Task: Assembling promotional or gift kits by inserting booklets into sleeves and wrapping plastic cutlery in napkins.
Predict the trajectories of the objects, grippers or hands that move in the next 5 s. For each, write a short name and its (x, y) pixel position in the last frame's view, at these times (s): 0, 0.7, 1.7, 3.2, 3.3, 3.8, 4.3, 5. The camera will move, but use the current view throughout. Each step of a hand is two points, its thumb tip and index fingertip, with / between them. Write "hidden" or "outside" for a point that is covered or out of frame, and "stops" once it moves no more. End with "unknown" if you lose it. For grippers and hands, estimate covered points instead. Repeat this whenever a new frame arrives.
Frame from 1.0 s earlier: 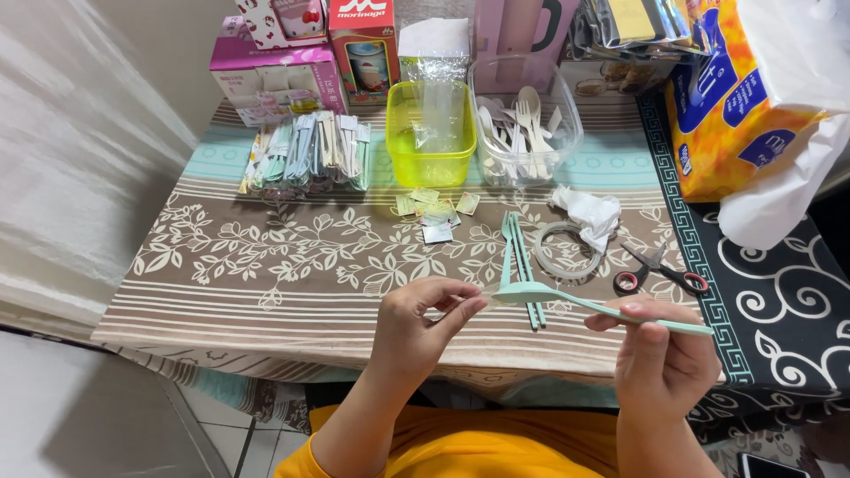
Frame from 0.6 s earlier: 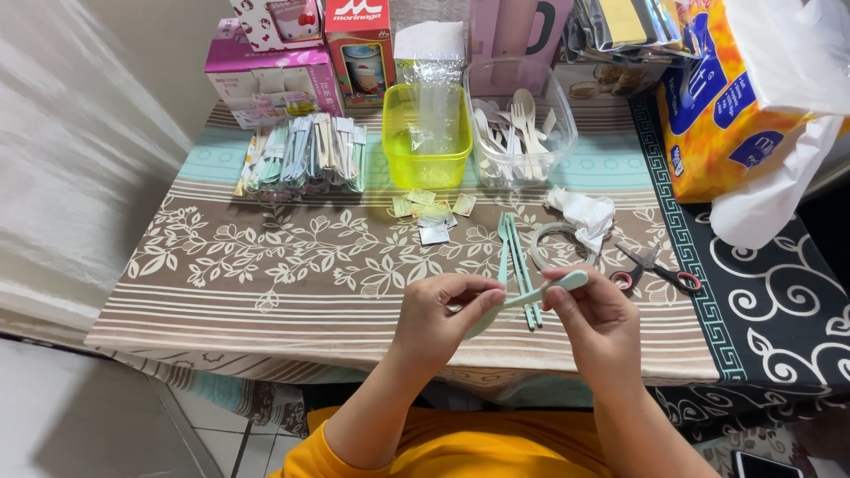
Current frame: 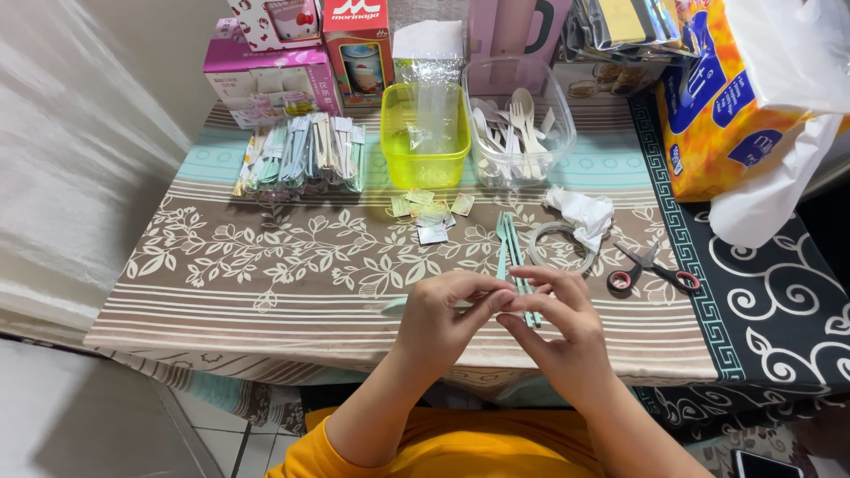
mint green plastic spoon: (401, 307) (369, 251) (369, 251) (369, 251) (369, 251) (369, 251) (395, 265) (417, 279)
mint green plastic fork: (502, 259) (503, 256) (536, 270) (426, 261) (433, 262) (538, 267) (554, 263) (563, 266)
crumpled white tissue: (580, 214) (575, 202) (536, 271) (586, 251) (610, 232) (576, 219) stops
left hand: (511, 291)/(513, 285) (503, 266)/(493, 257) (509, 308)/(516, 296) (417, 257)/(418, 252) (432, 261)/(430, 260) (456, 265)/(435, 235) (429, 269)/(423, 260) (480, 297)/(475, 262)
right hand: (501, 313)/(505, 306) (589, 237)/(566, 216) (530, 274)/(534, 269) (572, 261)/(578, 263) (592, 247)/(633, 206) (584, 269)/(572, 262) (597, 264)/(570, 261) (616, 265)/(589, 264)

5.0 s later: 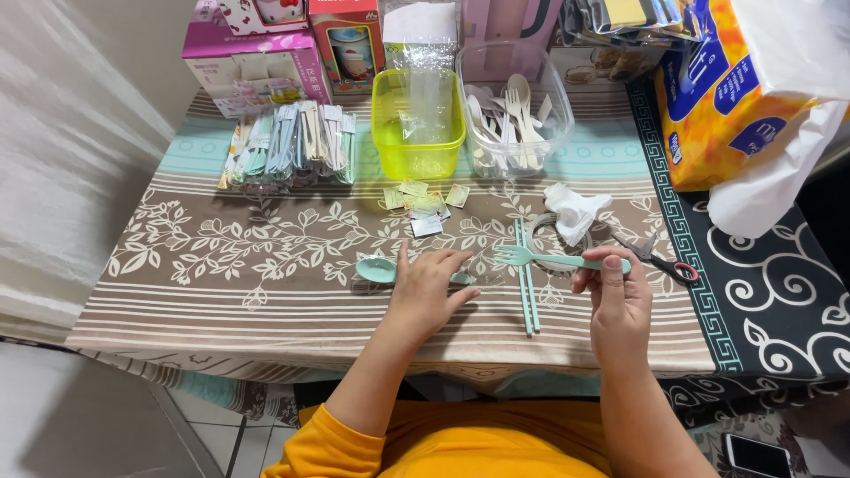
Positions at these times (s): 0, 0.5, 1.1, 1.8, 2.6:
mint green plastic spoon: (412, 275) (403, 276) (403, 276) (403, 276) (435, 276)
mint green plastic fork: (562, 260) (575, 267) (573, 270) (503, 278) (513, 269)
left hand: (476, 291)/(471, 256) (467, 265)/(468, 257) (464, 265)/(462, 260) (470, 268)/(470, 263) (471, 295)/(458, 238)
right hand: (616, 259)/(588, 258) (628, 262)/(597, 266) (635, 269)/(600, 271) (555, 276)/(527, 270) (578, 259)/(554, 254)

